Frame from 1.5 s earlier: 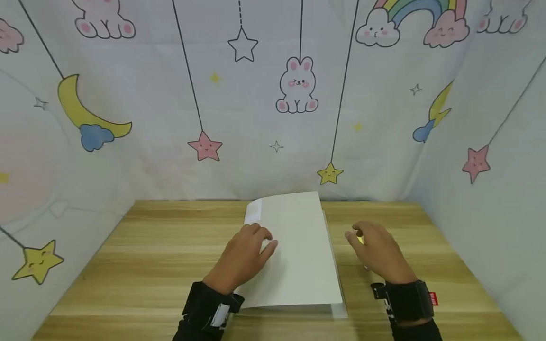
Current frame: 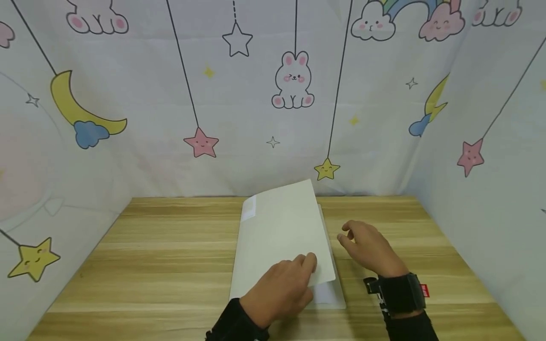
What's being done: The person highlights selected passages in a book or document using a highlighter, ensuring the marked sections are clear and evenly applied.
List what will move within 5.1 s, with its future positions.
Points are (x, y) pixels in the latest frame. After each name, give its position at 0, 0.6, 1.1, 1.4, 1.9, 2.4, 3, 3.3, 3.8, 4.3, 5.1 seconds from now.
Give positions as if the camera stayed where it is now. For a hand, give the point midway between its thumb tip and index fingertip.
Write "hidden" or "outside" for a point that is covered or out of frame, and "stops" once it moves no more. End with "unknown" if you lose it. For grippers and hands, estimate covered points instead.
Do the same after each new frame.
white folder with clipped printed page: (282, 243) (276, 238) (268, 248) (252, 250) (237, 250) (232, 251) stops
left hand: (304, 276) (297, 258) (245, 231) (202, 224) (155, 251) (200, 251) (240, 254) (241, 254) (241, 255) (240, 254) (247, 236)
right hand: (333, 232) (299, 257) (297, 261) (297, 261) (297, 261) (297, 260) (297, 259) (297, 260) (298, 259) (298, 257) (329, 237)

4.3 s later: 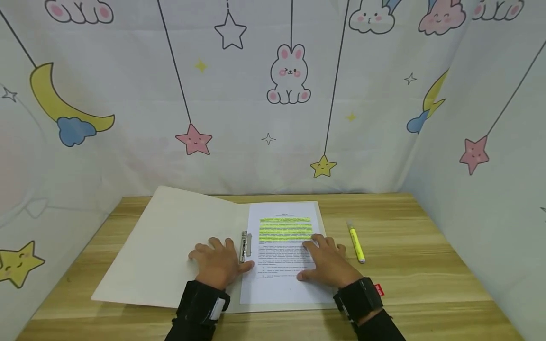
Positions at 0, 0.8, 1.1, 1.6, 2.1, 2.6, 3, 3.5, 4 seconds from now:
yellow highlighter: (357, 244) (355, 239) (355, 238) (354, 239) (334, 223) (310, 246) (318, 234) (328, 237) (330, 239)
clear highlighter cap: (351, 225) (351, 226) (351, 226) (347, 226) (320, 208) (282, 244) hidden hidden hidden
left hand: (235, 256) (242, 237) (249, 228) (252, 229) (254, 225) (283, 242) (293, 243) (296, 249) (299, 250)
right hand: (295, 258) (326, 237) (349, 236) (350, 239) (331, 227) (308, 246) (307, 234) (295, 242) (296, 245)

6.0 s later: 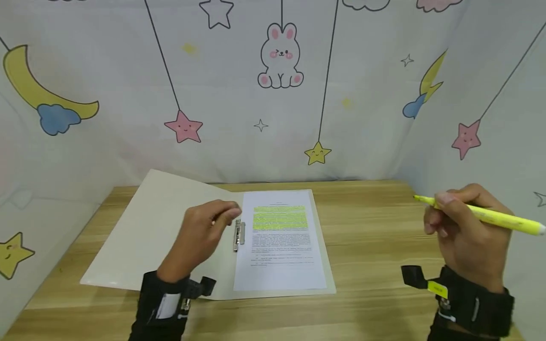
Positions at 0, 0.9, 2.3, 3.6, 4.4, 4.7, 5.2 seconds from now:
yellow highlighter: (483, 215) (424, 204) (405, 202) (320, 212) (308, 216) stops
left hand: (238, 215) (332, 306) unknown
right hand: (420, 201) (387, 199) (378, 196) (298, 214) (291, 218) (287, 219) (287, 221)

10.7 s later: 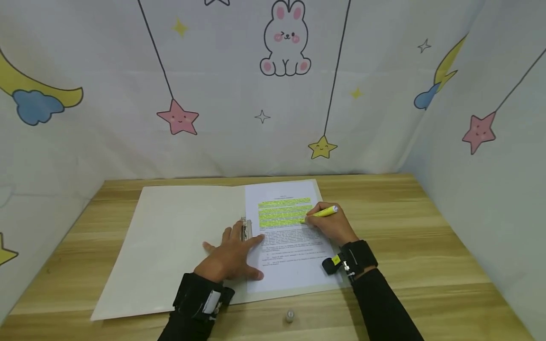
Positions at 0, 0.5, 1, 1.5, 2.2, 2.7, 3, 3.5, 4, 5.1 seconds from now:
yellow highlighter: (322, 213) (321, 213) (323, 213) (325, 212) (326, 212) (327, 211) (328, 211) (329, 211) (331, 211) (334, 211)
right hand: (302, 218) (303, 218) (305, 218) (305, 217) (307, 218) (309, 217) (309, 217) (310, 217) (312, 216) (315, 215)

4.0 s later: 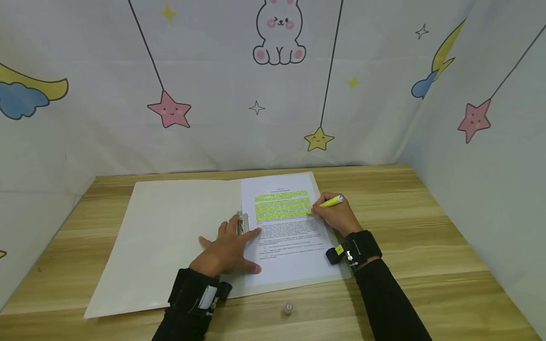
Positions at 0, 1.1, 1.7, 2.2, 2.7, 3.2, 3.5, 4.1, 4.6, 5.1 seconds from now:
yellow highlighter: (328, 204) (331, 203) (333, 203) (341, 202) (298, 202) (281, 210) stops
right hand: (309, 209) (312, 208) (314, 208) (318, 205) (278, 205) (262, 213) stops

